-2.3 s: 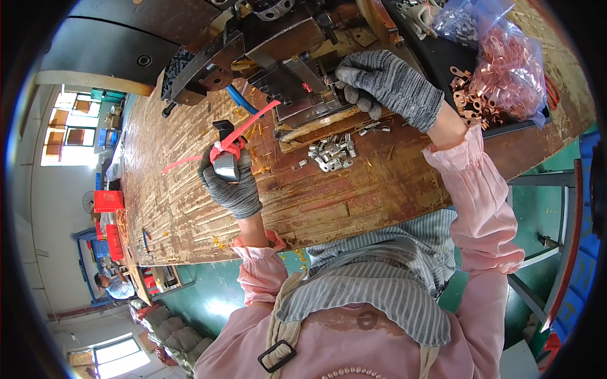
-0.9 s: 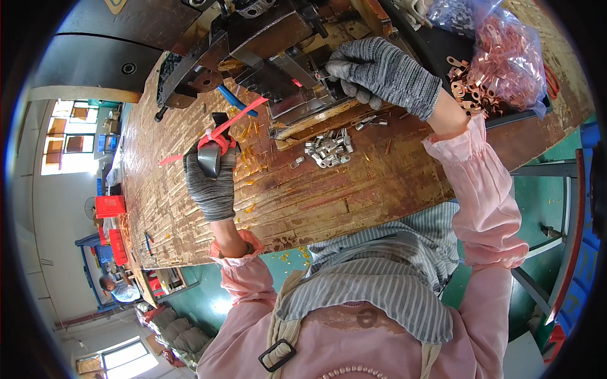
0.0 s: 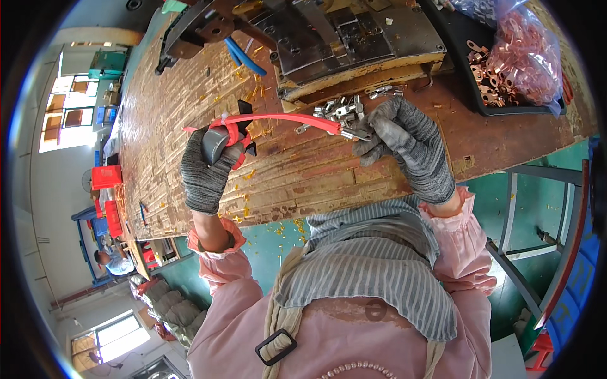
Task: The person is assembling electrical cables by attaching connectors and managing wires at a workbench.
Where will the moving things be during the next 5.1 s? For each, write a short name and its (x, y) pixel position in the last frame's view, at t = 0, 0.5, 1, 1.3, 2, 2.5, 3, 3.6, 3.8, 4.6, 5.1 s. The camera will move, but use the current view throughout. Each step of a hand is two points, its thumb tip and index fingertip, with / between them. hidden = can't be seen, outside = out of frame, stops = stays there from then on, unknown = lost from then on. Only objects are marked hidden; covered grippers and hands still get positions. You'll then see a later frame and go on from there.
red cable assembly with grey clamp: (222, 137) (225, 147) (208, 158) (200, 132) (205, 124) (199, 110) (202, 104) (204, 105) (203, 105) (167, 211) (210, 229)
left hand: (238, 148)/(216, 130) (243, 160)/(223, 140) (221, 161)/(201, 134) (219, 142)/(191, 117) (227, 125)/(192, 106) (219, 108)/(185, 96) (222, 103)/(189, 92) (222, 105)/(189, 92) (222, 105)/(191, 94) (167, 215)/(153, 215) (200, 244)/(192, 232)
right hand: (383, 125)/(373, 119) (369, 168)/(356, 146) (397, 139)/(365, 124) (392, 111)/(361, 96) (384, 80)/(369, 69) (357, 41)/(349, 34) (353, 29)/(349, 25) (374, 15)/(375, 14) (420, 26)/(416, 26) (364, 169)/(356, 153) (301, 220)/(296, 183)

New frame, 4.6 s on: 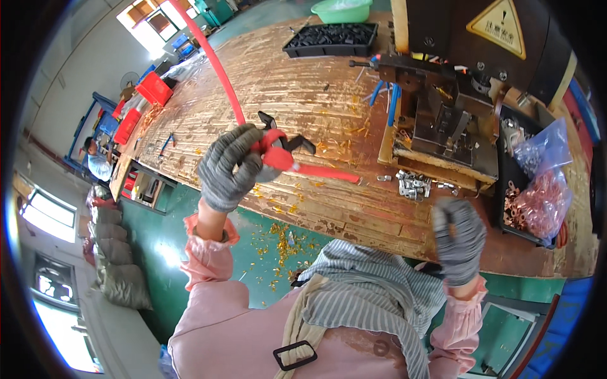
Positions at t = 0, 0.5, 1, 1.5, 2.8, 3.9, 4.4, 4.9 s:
red cable assembly with grey clamp: (272, 152) (299, 193) (282, 131) (298, 129) (327, 111) (326, 117) (314, 114) (314, 113)
copper ring lug: hidden hidden hidden hidden (510, 182) (431, 204) stops
left hand: (262, 155)/(265, 143) (282, 198)/(289, 184) (321, 158)/(325, 149) (402, 226)/(412, 212) (419, 215)/(423, 208) (423, 198)/(427, 192) (422, 202)/(422, 191) (307, 116)/(296, 120)
right hand: (435, 217)/(438, 204) (384, 227)/(395, 202) (395, 212)/(401, 207) (415, 230)/(423, 229) (508, 199)/(508, 189) (441, 207)/(438, 202) (435, 208)/(436, 203) (434, 208)/(435, 204)

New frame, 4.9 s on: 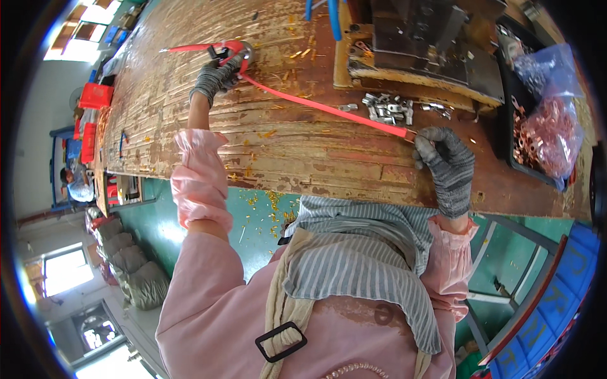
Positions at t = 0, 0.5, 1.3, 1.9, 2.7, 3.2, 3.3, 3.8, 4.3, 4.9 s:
red cable assembly with grey clamp: (235, 55) (183, 58) (166, 79) (135, 75) (123, 55) (133, 47) (117, 70) (124, 67) (139, 103) (485, 282)
copper ring lug: (411, 135) (423, 136) (432, 114) (443, 78) (433, 47) (436, 48) (408, 46) (412, 45) (447, 156) outside
left hand: (237, 58)/(229, 66) (188, 64)/(185, 52) (159, 85)/(173, 53) (138, 87)/(139, 58) (127, 63)/(128, 50) (128, 63)/(128, 50) (126, 64)/(127, 50) (137, 61)/(141, 46) (137, 103)/(148, 73) (454, 316)/(482, 286)
right hand: (420, 142)/(420, 136) (436, 143)/(433, 136) (446, 120)/(442, 111) (468, 86)/(457, 70) (447, 45)/(439, 37) (447, 42)/(442, 37) (453, 42)/(451, 36) (501, 75)/(496, 66) (363, 189)/(365, 158) (502, 344)/(519, 301)

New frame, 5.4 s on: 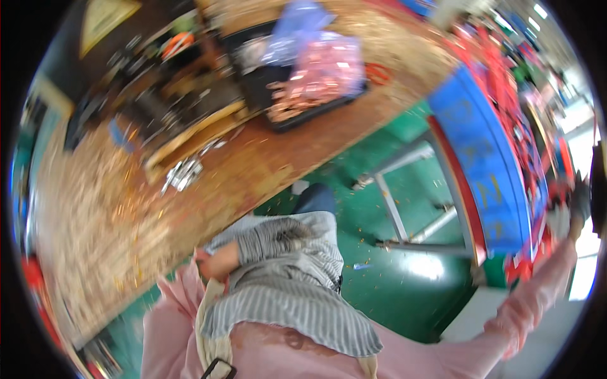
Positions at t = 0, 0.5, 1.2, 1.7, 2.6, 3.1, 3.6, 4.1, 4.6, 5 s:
pile of silver lugs: (183, 173) (183, 173) (190, 175) (195, 178) (188, 196) (195, 196) (189, 202) (184, 207) (196, 208) (184, 207)
left hand: (296, 248)/(304, 235) (185, 205)/(184, 198) (205, 181)/(183, 165) (207, 190)/(189, 172) (204, 198)/(193, 182) (197, 189)/(192, 182) (193, 190)/(188, 181) (189, 210)/(184, 201) (195, 198)/(190, 185) (176, 207)/(170, 193)
right hand: (548, 175)/(553, 163) (507, 131)/(509, 121) (225, 147)/(218, 137) (213, 165)/(204, 157) (231, 172)/(224, 160) (225, 181)/(220, 169) (226, 170)/(225, 160) (217, 208)/(213, 193) (228, 159)/(229, 150) (208, 156)/(211, 146)

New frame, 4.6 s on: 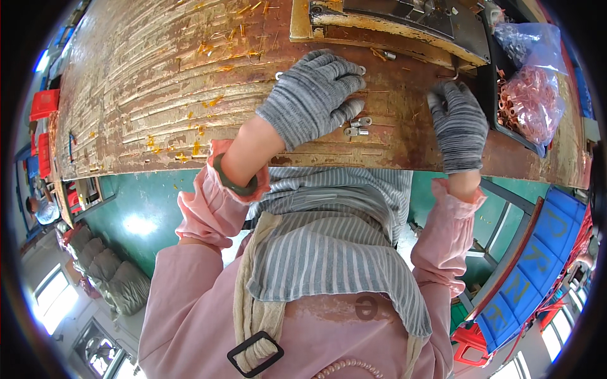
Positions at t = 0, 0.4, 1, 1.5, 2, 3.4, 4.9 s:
pile of silver lugs: (343, 112) (328, 99) (321, 98) (328, 98) (334, 103) (338, 107) (369, 117)
single silver lug: (390, 55) (393, 57) (434, 105) hidden hidden hidden hidden
left hand: (356, 102)/(360, 81) (319, 94)/(323, 71) (304, 62)/(295, 43) (310, 93)/(305, 69) (332, 138)/(324, 74) (339, 108)/(333, 79) (338, 123)/(328, 76)
right hand: (423, 91)/(429, 84) (398, 63)/(405, 55) (437, 115)/(449, 108) (411, 67)/(419, 56) (376, 80)/(371, 70) (396, 94)/(404, 86) (488, 84)/(503, 63)

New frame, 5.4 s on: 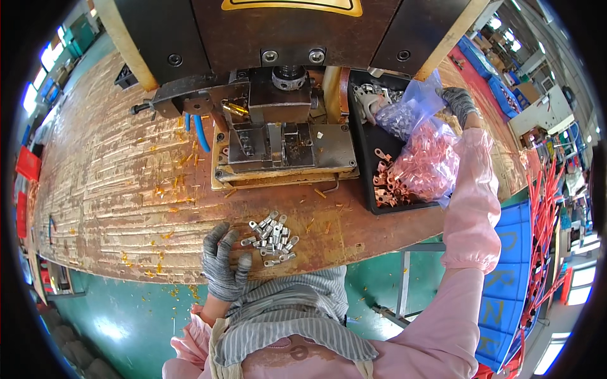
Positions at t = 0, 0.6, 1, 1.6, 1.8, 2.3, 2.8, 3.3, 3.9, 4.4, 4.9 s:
blue plastic bag of silver lugs: (413, 106) (460, 60) (443, 237) (232, 295) (230, 294) (255, 298) (253, 298) (234, 300) (234, 300) (244, 298) (261, 293)
pile of silver lugs: (271, 238) (271, 238) (271, 238) (271, 238) (271, 238) (271, 238) (269, 237) (260, 236) (256, 233) (256, 221) (275, 228)
left hand: (249, 255)/(235, 232) (251, 254)/(237, 234) (275, 308)/(259, 275) (205, 306)/(209, 293) (195, 324)/(184, 299) (233, 310)/(230, 301) (234, 307)/(236, 302) (235, 245)/(234, 228) (235, 334)/(229, 308) (225, 318)/(223, 298) (251, 310)/(256, 292)
right hand: (435, 88)/(439, 98) (501, 41)/(500, 38) (535, 236)/(538, 194) (274, 321)/(273, 309) (276, 319)/(269, 312) (283, 320)/(284, 309) (261, 253)/(256, 219) (259, 246)/(257, 223) (253, 238)/(253, 217) (249, 223)/(252, 208) (259, 181)/(264, 183)

